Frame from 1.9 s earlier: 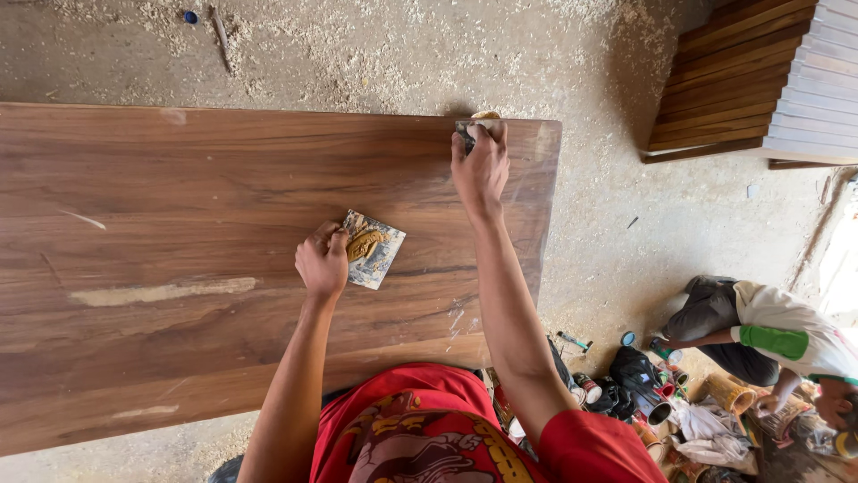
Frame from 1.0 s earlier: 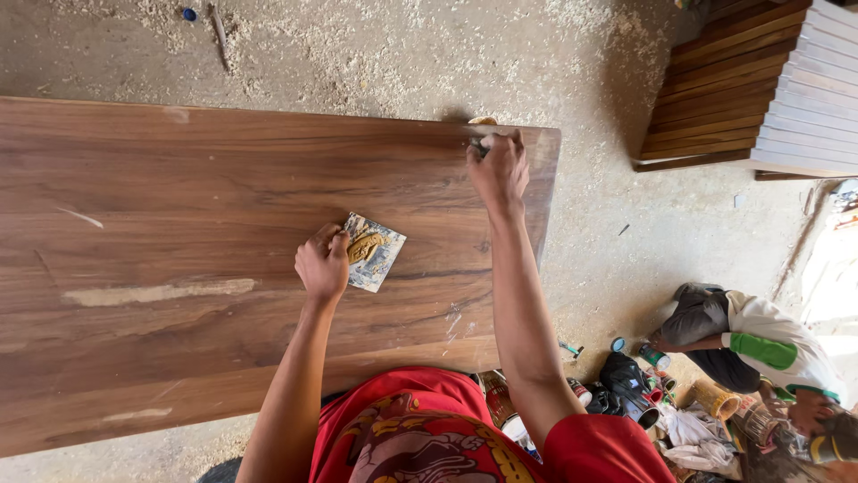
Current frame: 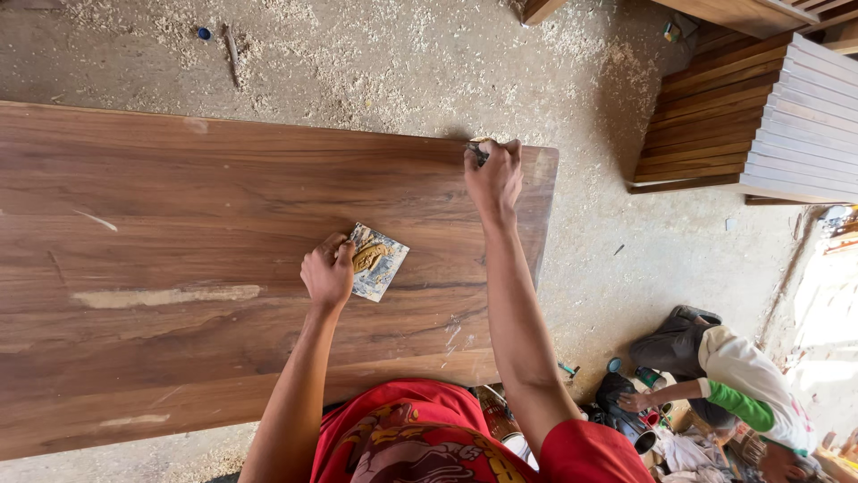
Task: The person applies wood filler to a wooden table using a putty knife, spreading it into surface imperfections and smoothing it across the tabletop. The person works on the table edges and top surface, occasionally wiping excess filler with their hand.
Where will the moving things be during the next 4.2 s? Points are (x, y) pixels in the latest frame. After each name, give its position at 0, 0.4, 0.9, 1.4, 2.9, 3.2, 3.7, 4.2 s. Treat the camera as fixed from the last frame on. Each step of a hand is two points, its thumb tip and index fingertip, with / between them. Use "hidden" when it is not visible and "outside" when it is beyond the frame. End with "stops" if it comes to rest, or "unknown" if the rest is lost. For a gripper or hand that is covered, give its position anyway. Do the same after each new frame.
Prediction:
small metal putty scraper: (485, 150) (485, 164) (476, 154) (479, 151) (471, 166) (475, 157) (467, 164) (468, 151)
right hand: (467, 150)/(480, 149) (466, 167)/(476, 163) (452, 153)/(464, 149) (457, 151)/(470, 148) (451, 168)/(462, 164) (453, 155)/(464, 153) (445, 160)/(459, 158) (445, 156)/(456, 152)

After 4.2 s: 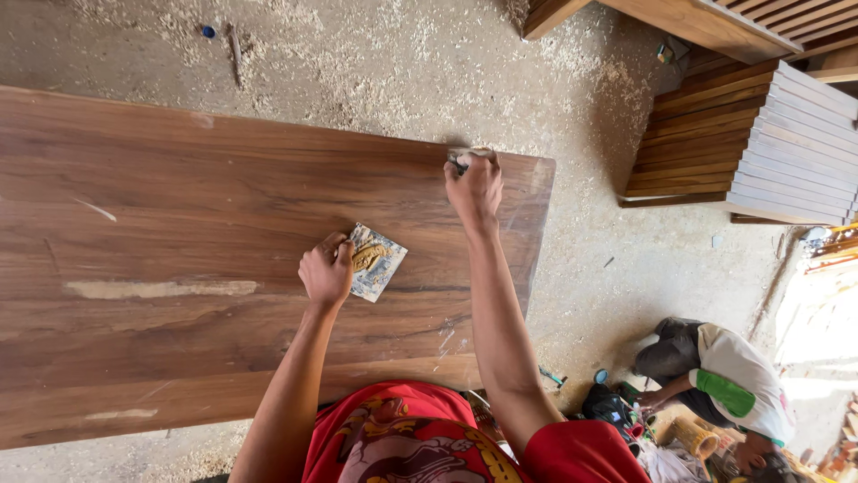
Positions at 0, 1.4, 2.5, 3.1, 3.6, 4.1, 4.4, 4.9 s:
small metal putty scraper: (468, 158) (462, 175) (464, 174) (472, 176) (461, 183) (505, 206) (499, 182) (551, 120)
left hand: (343, 239)/(351, 256) (345, 234)/(351, 244) (346, 234)/(352, 240) (345, 232)/(354, 244) (347, 228)/(351, 227) (345, 227)/(347, 228) (340, 227)/(340, 225) (328, 230)/(330, 230)
right hand: (445, 162)/(456, 159) (440, 167)/(452, 164) (444, 171)/(455, 170) (453, 168)/(463, 170) (442, 185)/(452, 184) (495, 190)/(495, 183) (465, 169)/(505, 136) (518, 115)/(506, 91)

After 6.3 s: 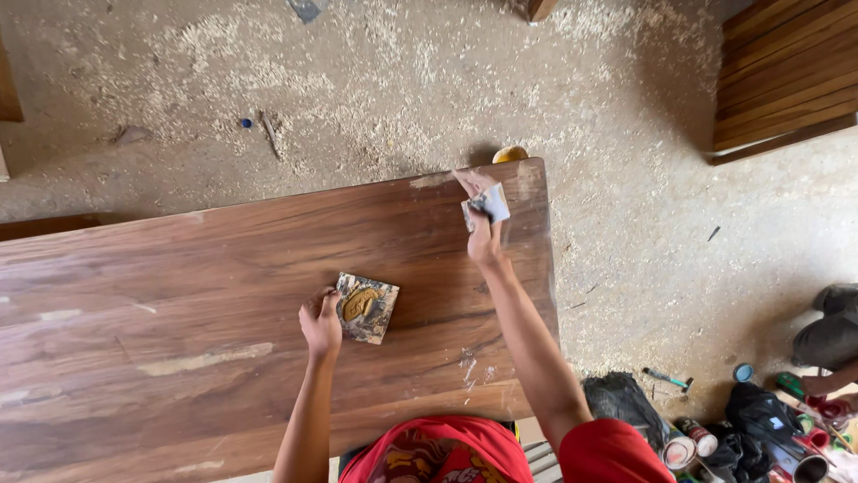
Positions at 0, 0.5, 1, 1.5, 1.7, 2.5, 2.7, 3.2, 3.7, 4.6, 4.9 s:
square metal palette with wood filler: (363, 309) (355, 349) (352, 351) (360, 331) (364, 312) (377, 304) (388, 340) (345, 410) (322, 466) outside outside
small metal putty scraper: (487, 207) (523, 255) (526, 252) (470, 227) (461, 217) (501, 314) (510, 334) (411, 348) (411, 392) (452, 459) (453, 467)
left hand: (334, 291)/(338, 294) (320, 337)/(323, 353) (317, 342)/(327, 344) (329, 316)/(335, 330) (334, 295)/(340, 298) (346, 287)/(359, 278) (355, 331)/(364, 326) (303, 410)/(313, 406) (276, 478)/(292, 445) outside/(371, 475) outside/(368, 461)
right hand: (470, 206)/(470, 169) (506, 255)/(512, 218) (507, 262)/(526, 233) (465, 222)/(464, 184) (456, 211)/(453, 173) (458, 290)/(446, 274) (454, 315)/(441, 303) (396, 351)/(389, 345) (396, 402)/(388, 389) (435, 480)/(432, 454) outside/(428, 454)

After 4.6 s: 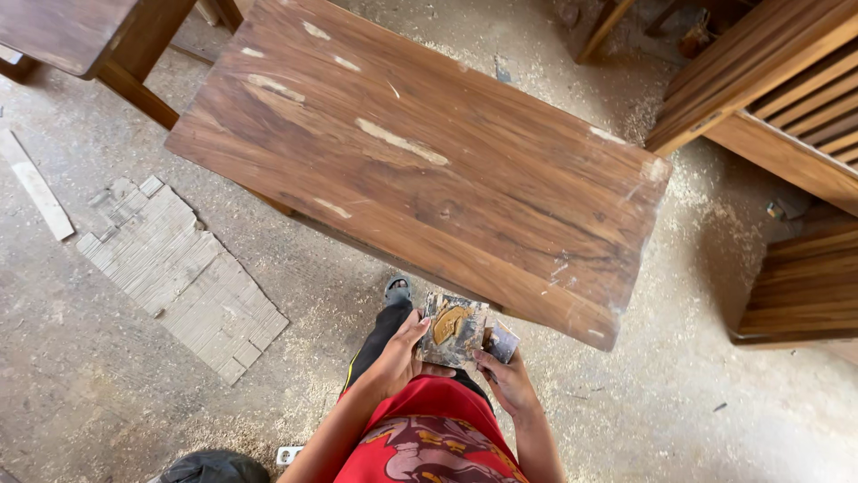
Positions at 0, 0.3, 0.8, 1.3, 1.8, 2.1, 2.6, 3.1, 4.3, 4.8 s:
square metal palette with wood filler: (452, 331) (450, 328) (367, 261) (371, 238) (388, 223) (375, 219) (367, 190) (354, 201) (342, 213) (345, 214)
small metal putty scraper: (499, 345) (498, 350) (411, 279) (412, 279) (518, 251) (568, 223) (543, 232) (553, 241) hidden hidden
left hand: (424, 318)/(437, 307) (423, 309)/(435, 302) (344, 237)/(363, 241) (352, 209)/(372, 225) (362, 197)/(383, 213) (349, 195)/(371, 211) (340, 160)/(360, 179) (326, 174)/(349, 190) (321, 185)/(338, 199) (325, 185)/(341, 201)
right hand: (476, 355)/(479, 338) (472, 358)/(476, 336) (383, 290)/(393, 263) (386, 282)/(400, 263) (505, 235)/(513, 228) (579, 204)/(585, 193) (544, 218)/(558, 203) (566, 225)/(571, 210) unknown

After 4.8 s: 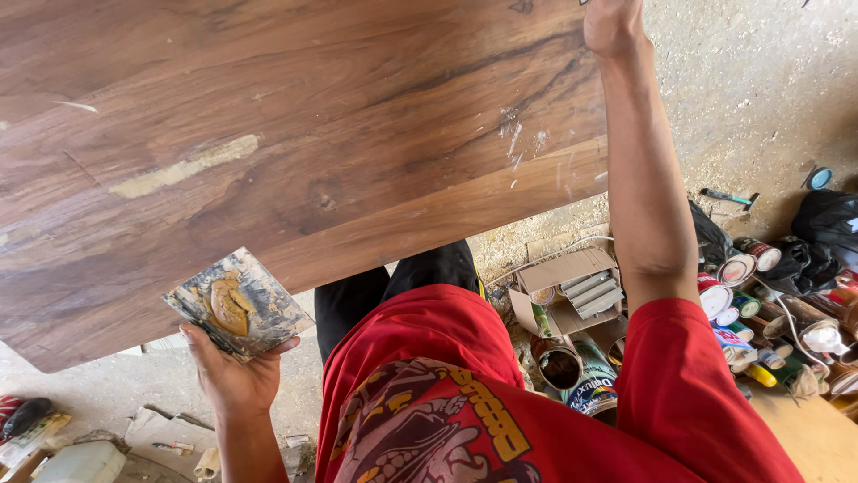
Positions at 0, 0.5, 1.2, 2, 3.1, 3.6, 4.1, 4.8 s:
square metal palette with wood filler: (239, 306) (254, 301) (345, 251) (361, 260) (390, 246) (378, 225) (320, 202) (324, 208)
small metal putty scraper: hidden outside (447, 290) (392, 287) (425, 253) (451, 213) (451, 98) (439, 66)
left hand: (181, 330)/(222, 286) (197, 321)/(230, 282) (281, 255)/(319, 228) (312, 263)/(331, 225) (360, 240)/(375, 228) (341, 226)/(350, 199) (285, 203)/(287, 183) (293, 204)/(301, 193)

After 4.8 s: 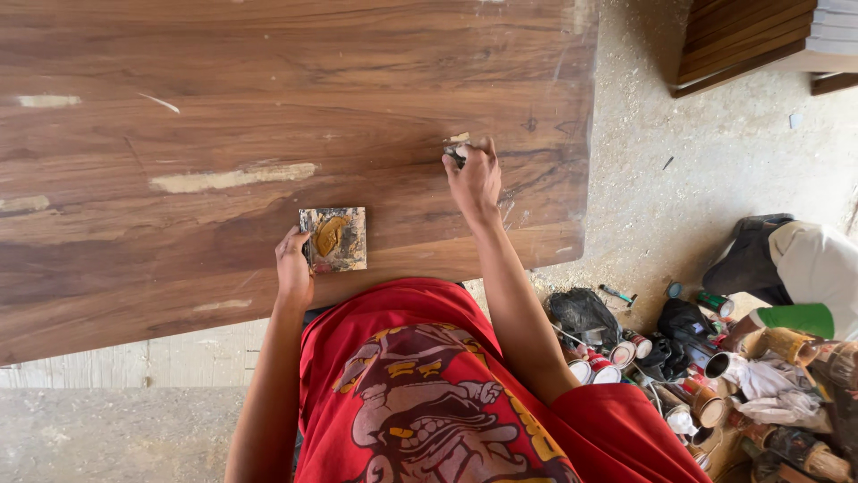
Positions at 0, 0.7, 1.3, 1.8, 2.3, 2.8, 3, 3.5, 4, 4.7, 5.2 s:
small metal putty scraper: (459, 149) (467, 160) (458, 153) (457, 159) (452, 166) (450, 166) (449, 152) (447, 152) (446, 156) (443, 145) (441, 150)
right hand: (442, 153)/(457, 144) (450, 162)/(464, 160) (439, 155)/(453, 151) (439, 160)/(455, 153) (433, 165)/(448, 161) (434, 165)/(449, 159) (427, 150)/(442, 146) (429, 150)/(439, 144) (427, 159)/(442, 155) (426, 147)/(440, 141) (427, 149)/(442, 138)

